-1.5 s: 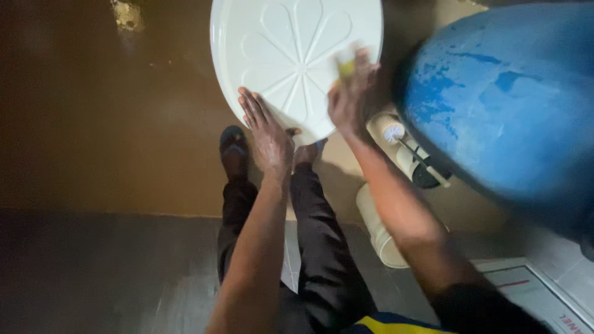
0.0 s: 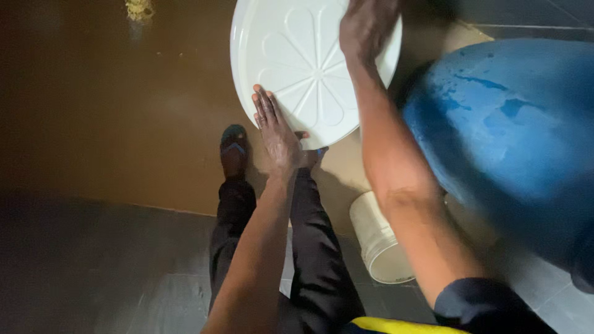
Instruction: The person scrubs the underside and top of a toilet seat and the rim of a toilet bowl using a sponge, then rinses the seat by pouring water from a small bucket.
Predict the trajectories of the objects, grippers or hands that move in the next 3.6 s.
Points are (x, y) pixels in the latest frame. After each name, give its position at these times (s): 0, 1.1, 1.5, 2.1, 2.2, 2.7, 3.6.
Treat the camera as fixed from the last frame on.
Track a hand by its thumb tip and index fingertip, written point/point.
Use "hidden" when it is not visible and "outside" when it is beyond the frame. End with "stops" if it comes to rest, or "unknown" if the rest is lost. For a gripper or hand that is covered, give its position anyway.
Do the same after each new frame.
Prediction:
yellow sponge: hidden (272, 47) (306, 104) (316, 126) (354, 104) (396, 11) (365, 2)
left hand: (298, 132)/(265, 94) (310, 125)/(261, 95) (305, 120)/(256, 85) (297, 135)/(276, 73) (296, 137)/(273, 67) (305, 141)/(275, 63) (301, 139)/(274, 61)
right hand: (332, 3)/outside (275, 85)/(264, 73) (326, 81)/(326, 49) (331, 128)/(327, 106) (340, 108)/(350, 87) (368, 15)/outside (350, 11)/outside

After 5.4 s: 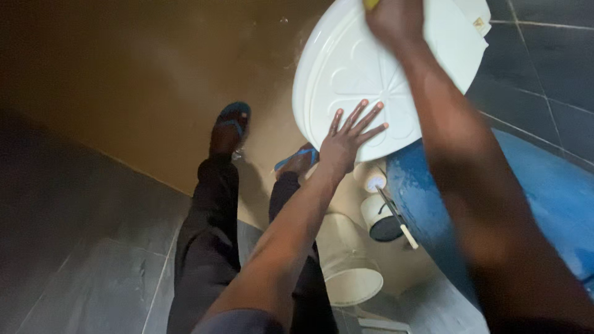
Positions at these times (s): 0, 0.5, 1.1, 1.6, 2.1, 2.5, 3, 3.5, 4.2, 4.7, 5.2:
yellow sponge: (371, 5) (342, 7) (326, 20) (338, 32) (382, 80) (381, 102) (380, 106) (432, 120) (414, 89) (329, 144) (395, 160)
left hand: (339, 156)/(386, 124) (340, 153)/(388, 121) (339, 151)/(368, 102) (358, 147)/(321, 83) (341, 145)/(308, 86) (336, 144)/(298, 93) (336, 131)/(292, 90) (334, 119)/(290, 88) (328, 131)/(313, 96) (316, 132)/(331, 94) (340, 141)/(349, 64)
right hand: (360, 2)/outside outside (337, 34)/(335, 23) (340, 42)/(340, 26) (378, 100)/(384, 78) (365, 113)/(387, 98) (381, 107)/(398, 87) (397, 116)/(423, 103) (381, 86)/(415, 78) (336, 151)/(347, 132) (390, 150)/(411, 146)

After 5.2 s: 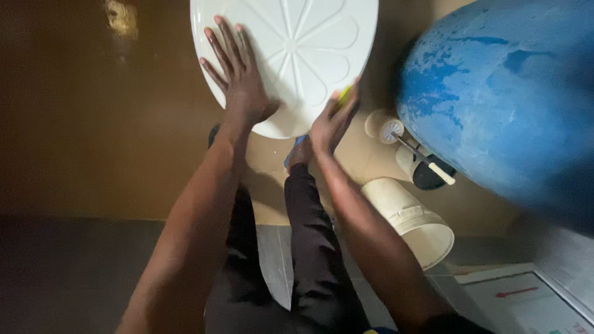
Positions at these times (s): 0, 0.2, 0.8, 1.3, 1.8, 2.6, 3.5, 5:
yellow sponge: (345, 96) (354, 67) outside outside (357, 32) (342, 105) (343, 98) outside
left hand: (280, 106)/(233, 25) (289, 117)/(237, 26) (284, 117)/(241, 25) (285, 106)/(233, 23) (290, 112)/(235, 36) (288, 97)/(236, 19) (287, 94)/(233, 19) (283, 81)/(189, 35)
right hand: (333, 88)/(355, 72) (373, 8)/outside outside outside outside (341, 94)/(358, 88) (332, 94)/(356, 94) outside

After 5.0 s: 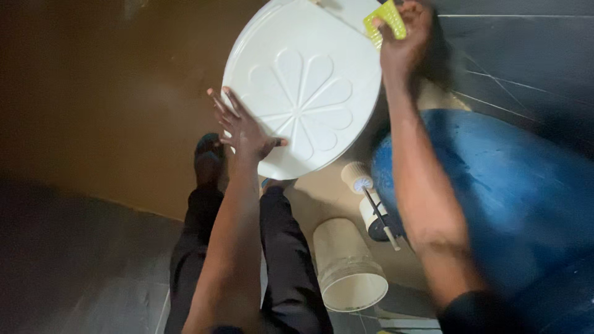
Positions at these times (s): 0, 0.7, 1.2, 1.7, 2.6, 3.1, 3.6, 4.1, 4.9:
yellow sponge: (385, 22) (379, 9) (362, 9) (376, 20) (398, 38) (396, 45) (388, 51) (367, 38) (384, 21)
right hand: (371, 22)/(394, 2) (376, 14)/(388, 3) outside unknown

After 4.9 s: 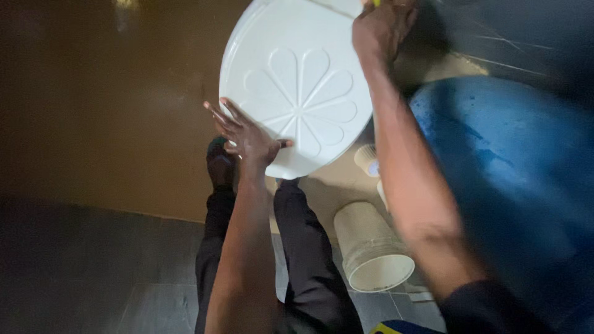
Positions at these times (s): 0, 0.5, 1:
yellow sponge: (375, 4) outside outside

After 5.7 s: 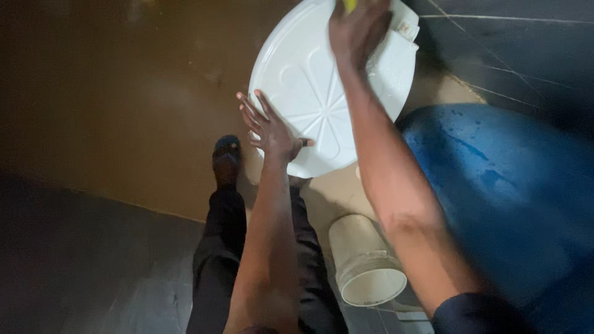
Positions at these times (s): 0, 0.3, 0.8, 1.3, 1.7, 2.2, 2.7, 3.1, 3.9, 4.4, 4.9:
yellow sponge: (350, 6) (313, 31) (377, 85) (346, 138) (379, 139) hidden hidden hidden hidden hidden (304, 180)
left hand: (314, 140)/(253, 91) (315, 142)/(253, 94) (314, 144)/(251, 95) (306, 129)/(248, 91) (310, 136)/(251, 94) (308, 137)/(250, 93) (304, 139)/(246, 94) (306, 142)/(250, 95) (311, 144)/(248, 99) (307, 138)/(250, 95) (299, 129)/(249, 94)
right hand: outside (292, 45)/(301, 19) (357, 88)/(377, 68) (334, 138)/(346, 122) (385, 125)/(395, 122) (394, 131)/(384, 126) (385, 102)/(381, 104) (403, 83)/(389, 82) (400, 92)/(374, 94) (350, 149)/(340, 146) (325, 168)/(316, 161)

